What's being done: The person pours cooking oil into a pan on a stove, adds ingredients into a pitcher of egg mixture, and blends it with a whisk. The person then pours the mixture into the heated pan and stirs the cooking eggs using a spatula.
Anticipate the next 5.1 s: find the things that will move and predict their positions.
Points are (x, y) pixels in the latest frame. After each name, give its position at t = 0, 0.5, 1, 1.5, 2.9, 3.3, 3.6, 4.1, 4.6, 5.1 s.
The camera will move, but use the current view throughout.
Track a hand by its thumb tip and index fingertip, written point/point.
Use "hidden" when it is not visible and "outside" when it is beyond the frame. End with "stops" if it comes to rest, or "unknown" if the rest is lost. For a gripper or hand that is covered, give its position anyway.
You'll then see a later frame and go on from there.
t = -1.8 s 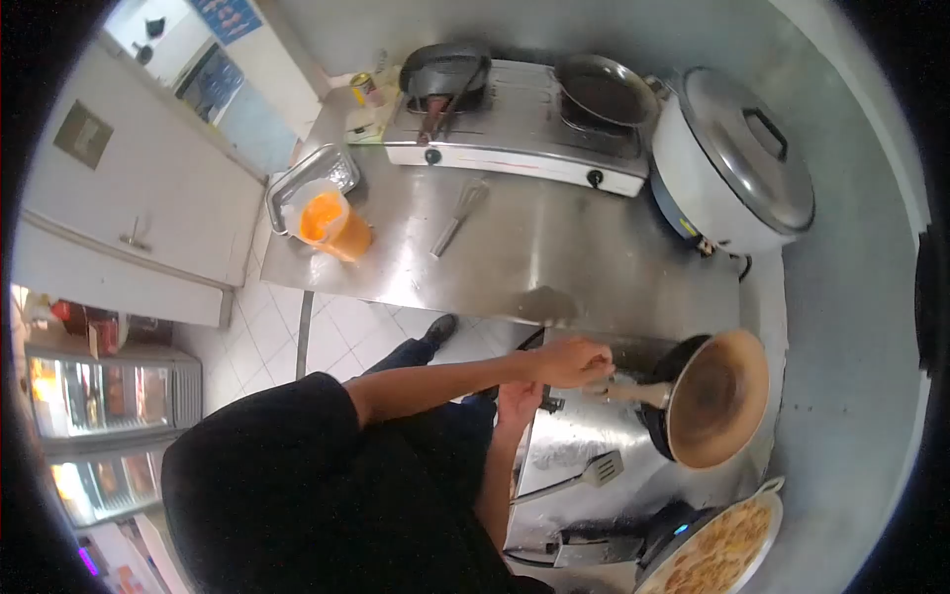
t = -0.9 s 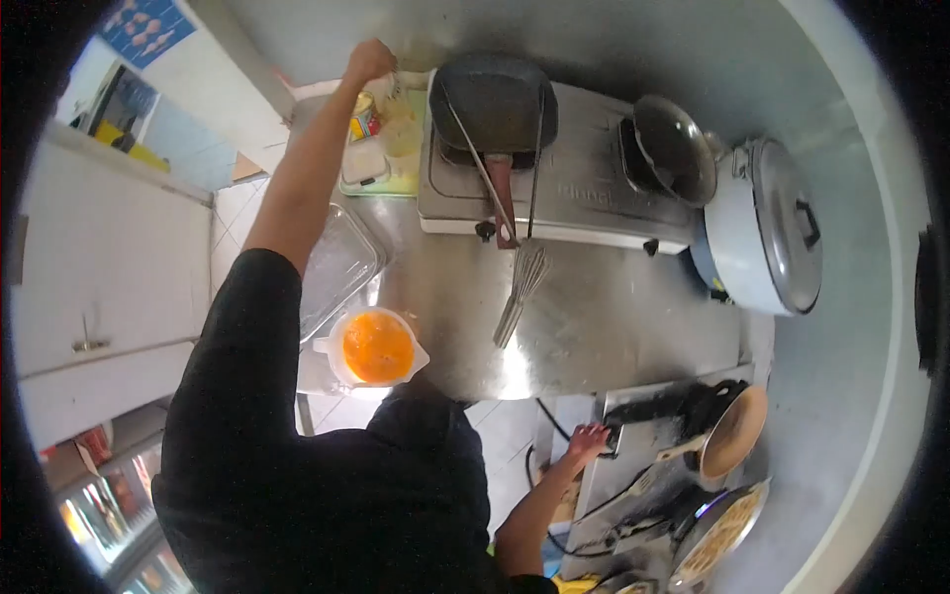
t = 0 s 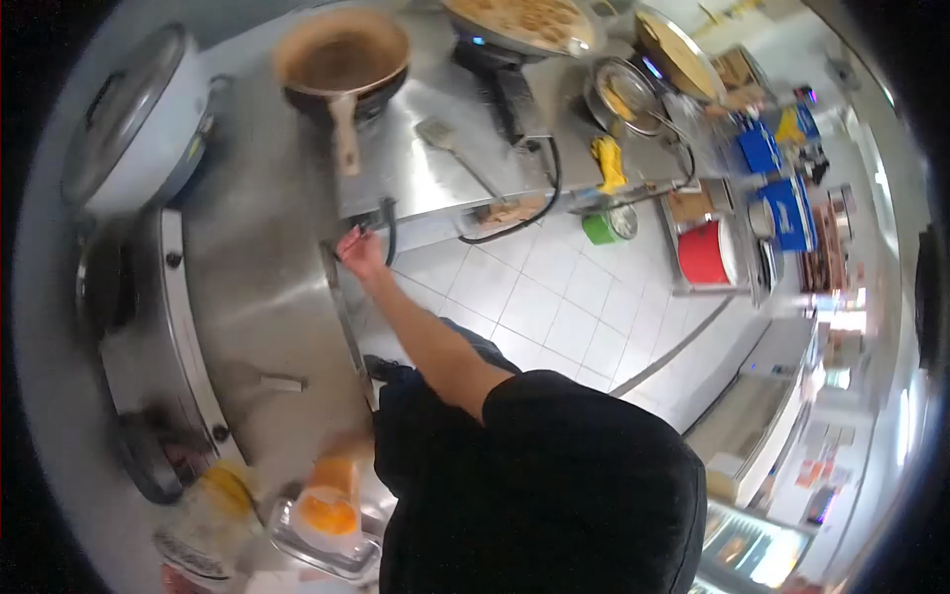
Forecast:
clear cooking oil pouch: (208, 523) (291, 391) (432, 269) (631, 262) (686, 253) (635, 342) (609, 396) (560, 457) (460, 476) (446, 478)
black-handled scissors: hidden hidden hidden hidden hidden hidden (591, 284) (353, 236) (351, 232) (348, 230)
black burner knob: (361, 227) (368, 221) (356, 205) stops
left hand: (164, 577)/(173, 576) (251, 418)/(259, 442) (430, 287)/(430, 288) (654, 258)/(645, 260) (695, 258)/(690, 258) (654, 357)/(651, 356) (637, 407)/(638, 407) (572, 462)/(572, 460) (490, 491)/(490, 491) (454, 513)/(460, 512)
right hand: (366, 221)/(361, 223) (349, 223)/(353, 231) (428, 280)/(425, 276) (634, 370)/(629, 371) (743, 281)/(749, 284) (667, 263)/(669, 269) (577, 276)/(574, 283) (356, 209)/(342, 211) (355, 204)/(346, 206) (357, 200)/(348, 206)

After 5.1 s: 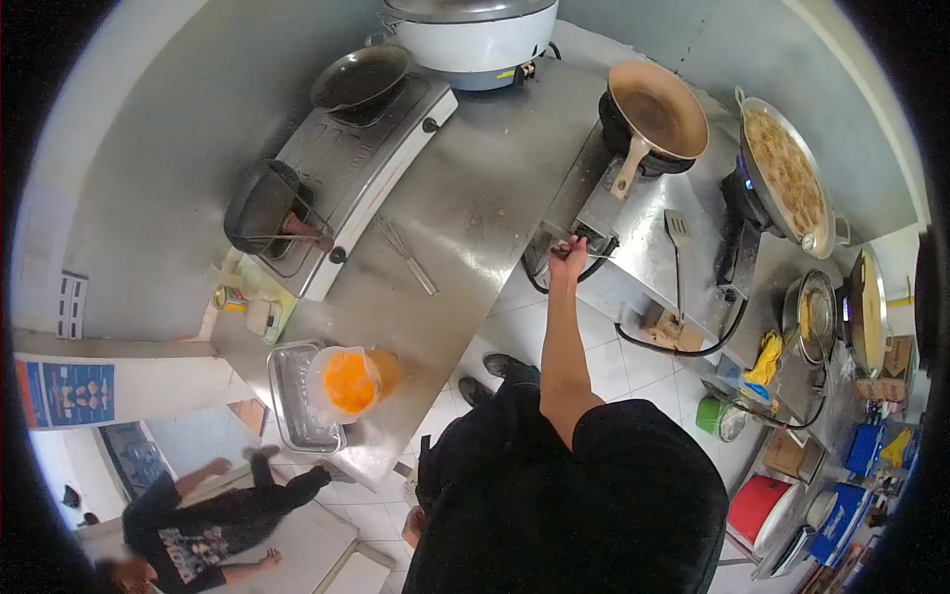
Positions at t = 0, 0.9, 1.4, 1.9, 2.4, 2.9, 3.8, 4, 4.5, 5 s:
clear cooking oil pouch: (441, 480) (424, 451) (436, 440) (439, 438) (462, 298) (489, 252) (495, 247) (488, 251) (480, 257) (477, 259)
black-handled scissors: (563, 249) (562, 250) (575, 243) (578, 245) (551, 315) (559, 293) (517, 228) (516, 229) (504, 236) (523, 245)
left hand: (418, 507)/(422, 511) (416, 489)/(417, 487) (433, 476)/(426, 477) (427, 466)/(427, 468) (437, 306)/(434, 305) (482, 220)/(476, 216) (488, 217)/(489, 211) (487, 217)/(485, 216) (478, 224)/(473, 226) (461, 216)/(459, 214)
right hand: (587, 235)/(577, 233) (587, 237)/(578, 232) (583, 231)/(574, 235) (571, 235)/(572, 243) (558, 315)/(533, 298) (555, 291)/(548, 274) (531, 238)/(517, 201) (524, 239)/(515, 201) (508, 249)/(506, 211) (530, 261)/(530, 223)

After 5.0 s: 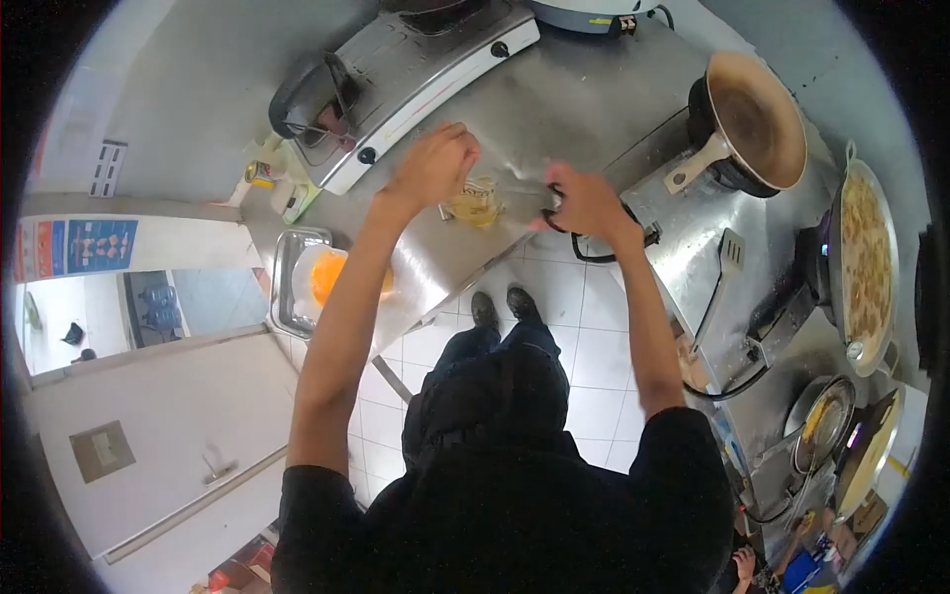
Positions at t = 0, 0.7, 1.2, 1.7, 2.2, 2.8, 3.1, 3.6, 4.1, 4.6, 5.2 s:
clear cooking oil pouch: (473, 200) (478, 202) (456, 205) (475, 192) (654, 114) (712, 143) (719, 144) (719, 145) (768, 104) (789, 58) (724, 135)
black-handled scissors: (540, 202) (526, 185) stops
left hand: (470, 151)/(469, 148) (477, 176)/(481, 169) (458, 162)/(454, 154) (450, 165)/(455, 161) (726, 36)/(708, 35) (744, 89)/(734, 89) (745, 91)/(736, 89) (749, 89)/(738, 87) (816, 72)/(806, 71) (830, 29)/(820, 25) (769, 69)/(760, 67)
right hand: (539, 222)/(555, 181) (533, 191)/(540, 176) (541, 320)/(548, 311) (505, 233)/(531, 205) (647, 161)/(652, 125) (749, 160)/(733, 150) (757, 164)/(741, 150) (761, 166)/(743, 153) (738, 181)/(723, 175) (713, 149)/(698, 153) (757, 169)/(737, 147)

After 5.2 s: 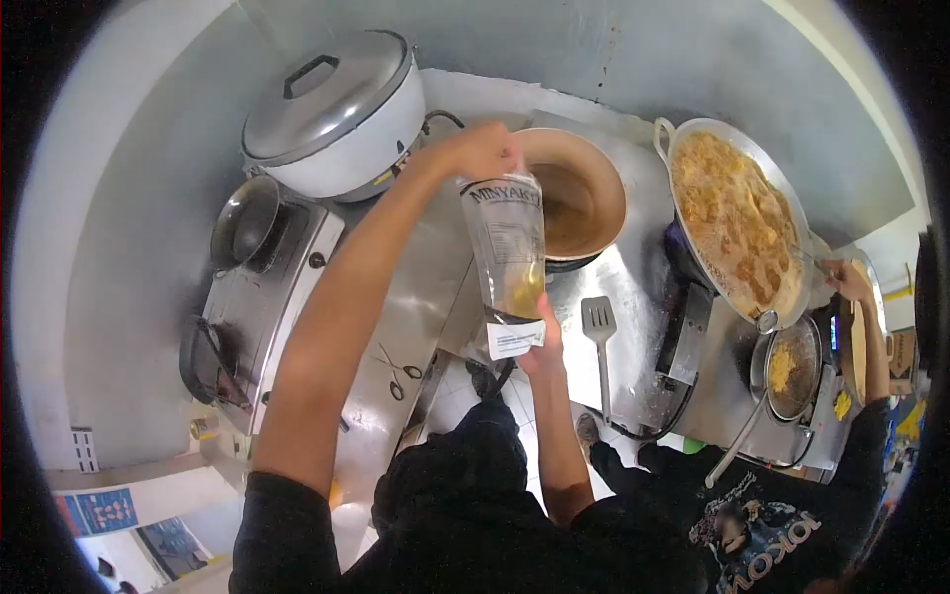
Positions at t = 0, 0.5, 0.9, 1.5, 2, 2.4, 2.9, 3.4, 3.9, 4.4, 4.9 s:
clear cooking oil pouch: (506, 260) (506, 260) (521, 194) (177, 286) (124, 441) (152, 408) (175, 402) (194, 396) stops
copper-colored frying pan: (564, 193) (564, 193) (564, 193) (564, 193) (568, 187) (572, 170) (594, 179) (555, 189) (546, 233) (557, 225) (558, 219)
left hand: (512, 159)/(506, 160) (519, 172)/(514, 174) (542, 98)/(536, 96) (110, 239)/(118, 225) (98, 407)/(99, 406) (129, 390)/(130, 391) (174, 380)/(171, 380) (176, 388)/(170, 391) (151, 412)/(139, 410) (159, 493)/(144, 489) (396, 522)/(397, 517)
right hand: (537, 291)/(514, 276) (548, 283)/(527, 275) (550, 276)/(532, 267) (433, 390)/(430, 384) (506, 275)/(502, 288) (535, 277)/(521, 289) (538, 290)/(539, 285) (515, 312)/(510, 319) (536, 329)/(531, 339) (519, 314)/(507, 325) (507, 308)/(495, 317)

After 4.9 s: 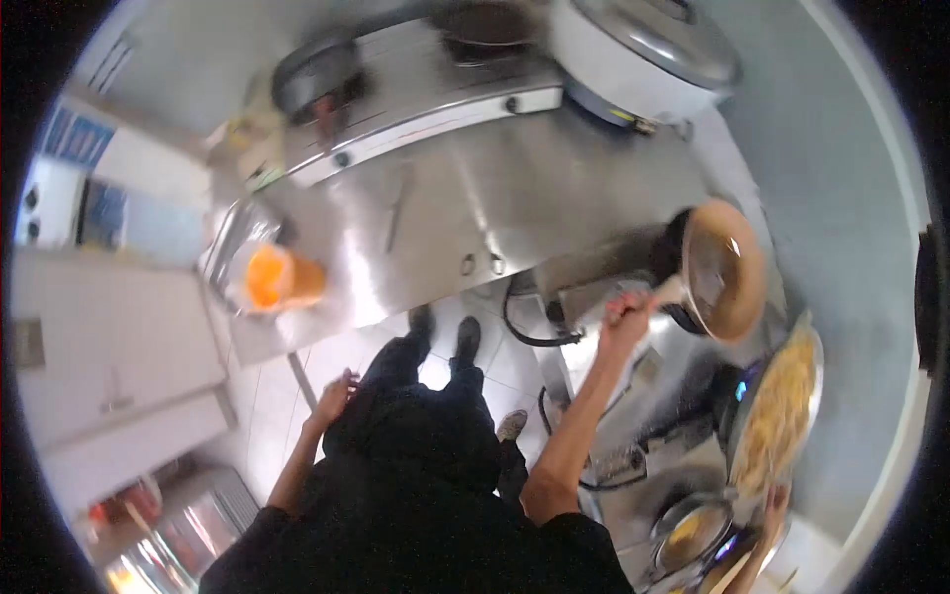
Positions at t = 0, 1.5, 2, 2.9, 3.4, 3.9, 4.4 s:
small yellow seasoning can: (237, 135) (237, 135) (237, 135) (237, 135) (245, 130) (207, 134) (183, 179)
round metal can lid: (243, 116) (243, 116) (243, 118) (238, 193) stops
small metal spoon: hidden hidden hidden hidden (234, 124) (189, 132) (161, 183)
left hand: (351, 371)/(352, 366) (189, 381)/(189, 376) (182, 385)/(178, 377) (195, 174)/(199, 162) (241, 131)/(237, 119) (205, 136)/(200, 114) (178, 187)/(176, 158)
right hand: (658, 292)/(640, 288) (186, 219)/(193, 217) (238, 115)/(245, 113) (237, 126)/(245, 126) (234, 122)/(239, 119) (190, 144)/(185, 130) (160, 199)/(161, 187)

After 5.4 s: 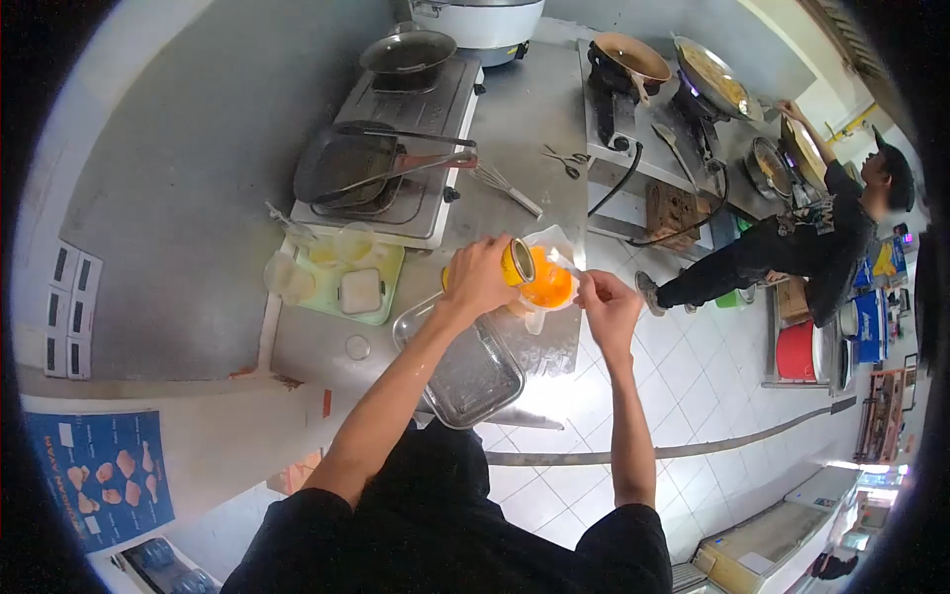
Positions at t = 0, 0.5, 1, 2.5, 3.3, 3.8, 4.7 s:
small yellow seasoning can: (508, 264) (514, 271) hidden (532, 275) (385, 314) (304, 301) (305, 276)
small metal spoon: (566, 270) (568, 292) hidden (551, 275) (406, 313) (386, 284) (328, 345)
square white container lid: (361, 290) (361, 290) (361, 290) (361, 290) (361, 290) (361, 290) (338, 348)
left hand: (516, 283)/(509, 235) (541, 295)/(520, 249) unknown
right hand: (582, 275)/(580, 275) (572, 297)/(572, 294) unknown

